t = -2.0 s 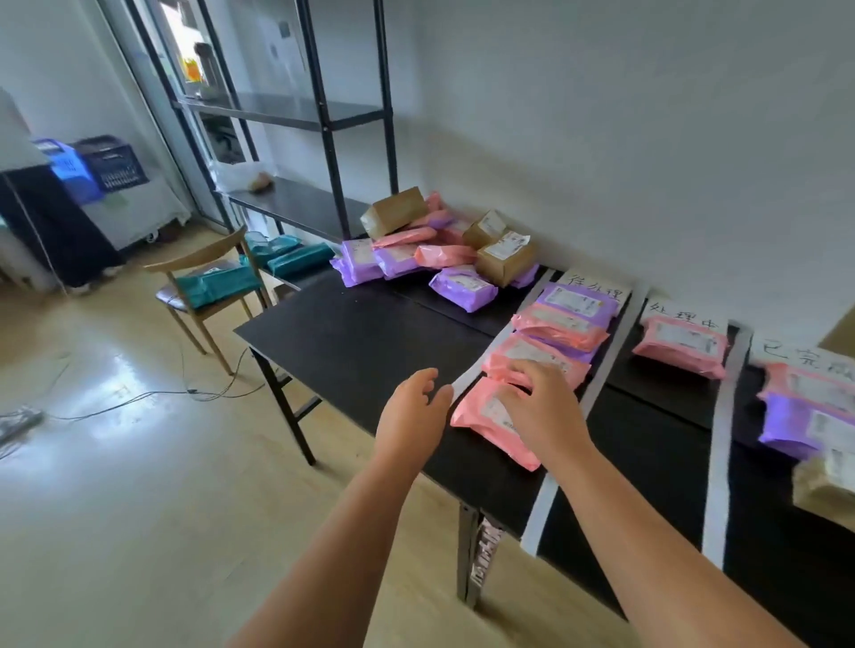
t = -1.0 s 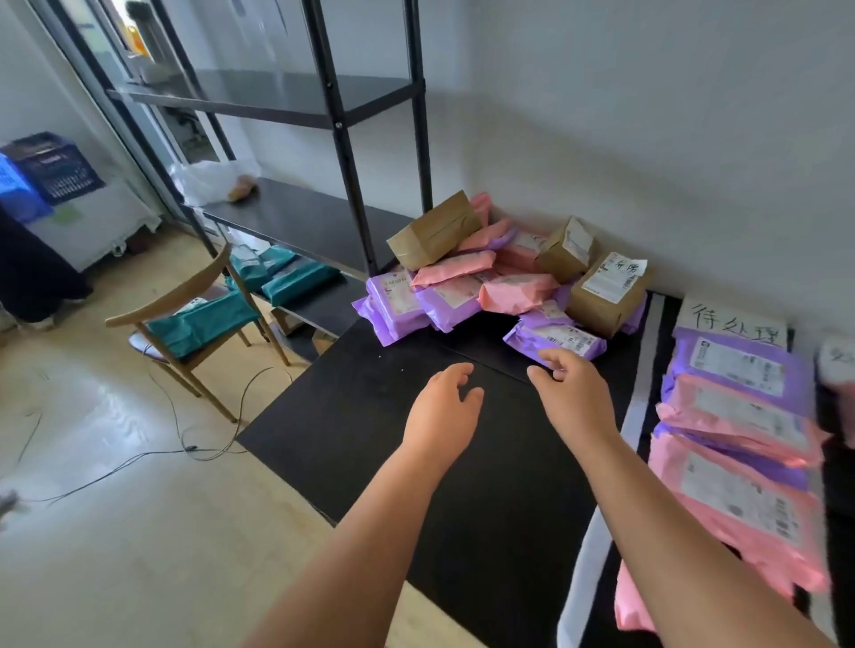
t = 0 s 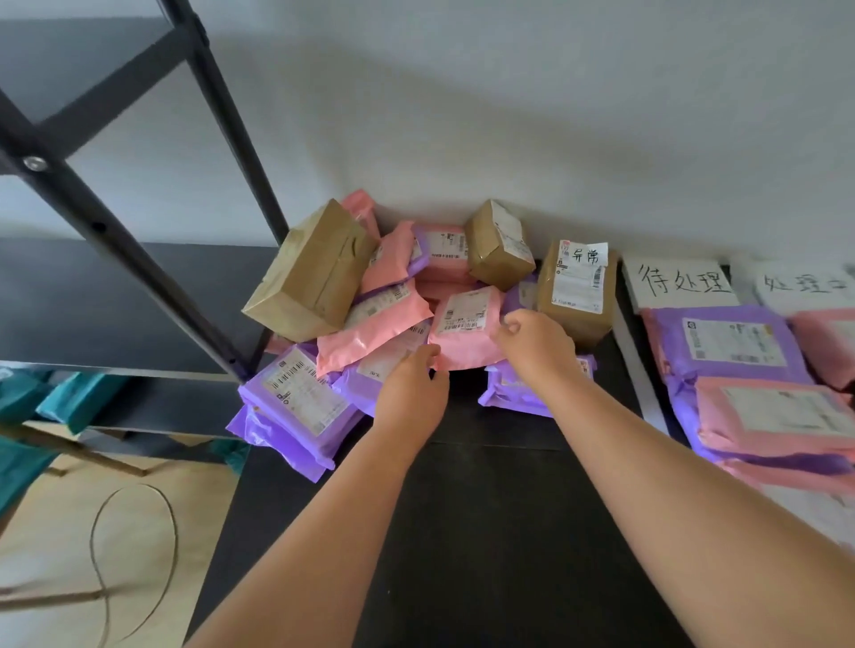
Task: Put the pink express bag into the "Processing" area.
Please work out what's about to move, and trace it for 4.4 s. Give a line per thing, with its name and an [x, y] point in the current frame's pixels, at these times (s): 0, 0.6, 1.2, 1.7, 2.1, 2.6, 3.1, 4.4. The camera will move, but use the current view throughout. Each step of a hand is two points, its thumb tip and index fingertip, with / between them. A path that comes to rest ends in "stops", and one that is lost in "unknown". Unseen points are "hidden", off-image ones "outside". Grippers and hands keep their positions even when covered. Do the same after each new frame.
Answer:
pink express bag: [468, 327] [468, 334] [513, 354] [582, 389] [637, 329] [702, 330] [752, 373] [739, 414]
left hand: [437, 371]/[436, 345] [423, 368]/[424, 351] [452, 372]/[466, 325] [535, 405]/[566, 416] [579, 386]/[583, 355] [734, 548]/[733, 502] unknown
right hand: [503, 324]/[499, 340] [498, 328]/[492, 326] [563, 359]/[561, 360] [666, 394]/[644, 374] outside outside unknown

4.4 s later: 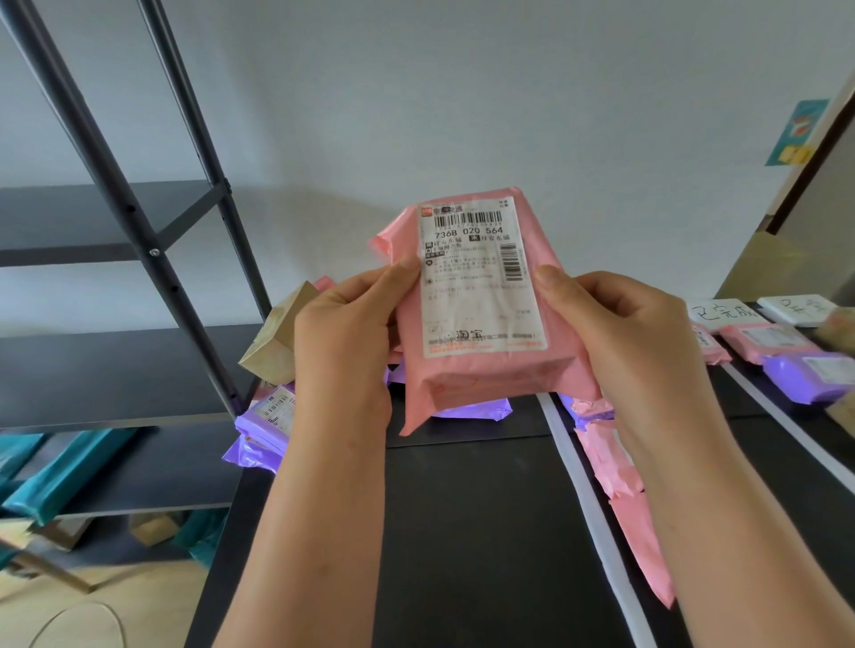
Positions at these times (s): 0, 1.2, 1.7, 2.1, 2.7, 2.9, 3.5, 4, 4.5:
pink express bag: [481, 301] [490, 323] [480, 329] [542, 380] outside outside outside outside outside
left hand: [416, 266]/[423, 280] [418, 265]/[428, 290] [408, 277]/[424, 295] [479, 334]/[498, 342] [822, 535]/[819, 534] outside outside outside outside
right hand: [542, 268]/[538, 315] [565, 269]/[551, 291] [539, 293]/[525, 312] [602, 368]/[590, 375] outside outside outside outside outside

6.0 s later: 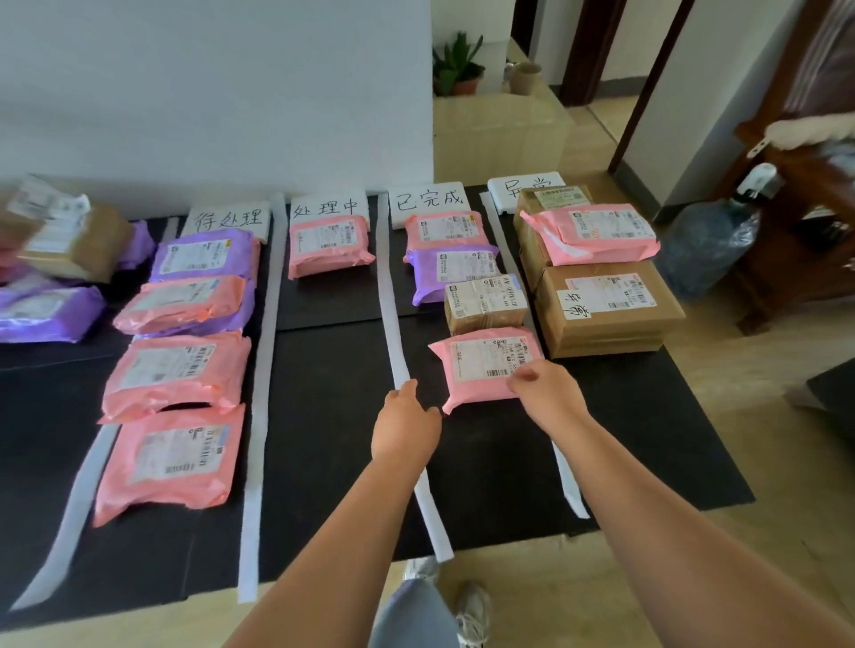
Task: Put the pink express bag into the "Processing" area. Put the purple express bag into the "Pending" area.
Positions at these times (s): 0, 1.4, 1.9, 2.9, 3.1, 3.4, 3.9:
left hand: [428, 407]/[407, 371] outside outside outside outside outside outside
right hand: [512, 375]/[513, 372] outside outside outside outside outside outside

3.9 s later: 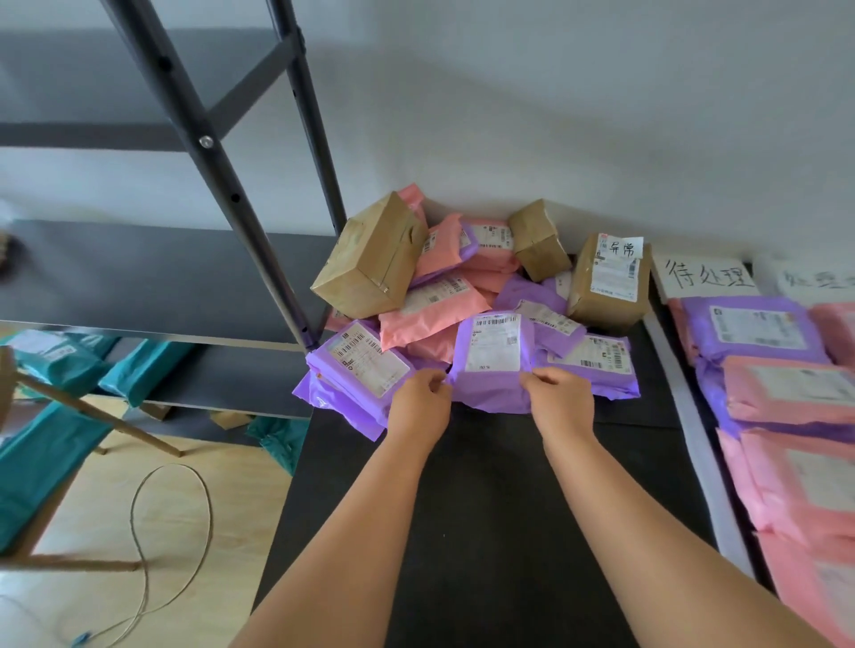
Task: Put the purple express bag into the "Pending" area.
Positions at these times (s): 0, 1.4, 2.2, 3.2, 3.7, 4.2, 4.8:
purple express bag: [493, 358] [598, 309] [674, 354] [686, 324] [686, 286] [674, 296] [682, 390]
left hand: [441, 383]/[443, 370] [560, 321]/[568, 324] [678, 331]/[699, 356] [640, 369]/[646, 387] [629, 379]/[659, 359] [595, 357]/[605, 333] [632, 376]/[648, 362]
right hand: [525, 374]/[519, 384] [754, 366]/[770, 362] outside outside [829, 399]/outside [831, 396]/outside outside

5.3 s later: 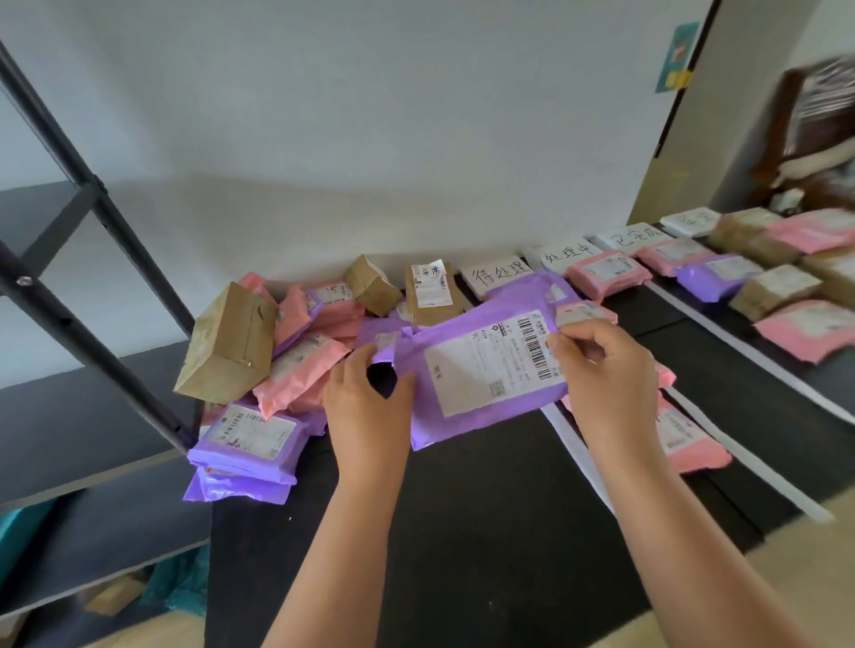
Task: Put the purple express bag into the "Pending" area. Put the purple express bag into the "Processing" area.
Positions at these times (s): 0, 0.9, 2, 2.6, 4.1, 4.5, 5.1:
purple express bag: [484, 361] [549, 357] [512, 327] [513, 335] [563, 299] stops
purple express bag: [250, 442] [250, 442] [250, 442] [250, 442] [250, 442] [250, 442] [266, 451]
left hand: [405, 371]/[380, 350] [558, 343]/[557, 347] [523, 302]/[516, 291] [530, 315]/[519, 298] [310, 426]/[302, 413] [245, 467]/[232, 455] [247, 464]/[248, 470]
right hand: [559, 333]/[557, 336] [668, 323]/[664, 311] [573, 282]/[570, 271] [577, 291]/[573, 279] [372, 395]/[364, 377] [297, 427]/[300, 409] [290, 432]/[292, 428]

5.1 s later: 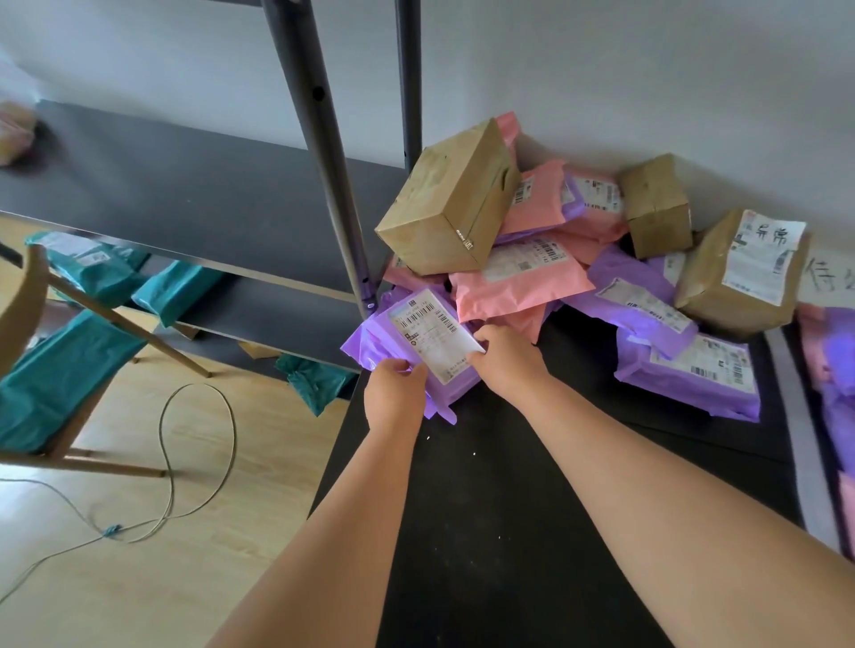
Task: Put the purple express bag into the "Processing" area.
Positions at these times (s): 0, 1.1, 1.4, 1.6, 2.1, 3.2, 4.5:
purple express bag: [427, 341] [707, 360] outside outside outside outside outside
left hand: [416, 364]/[412, 366] [694, 412]/[686, 427] outside outside unknown
right hand: [472, 352]/[475, 346] outside outside unknown

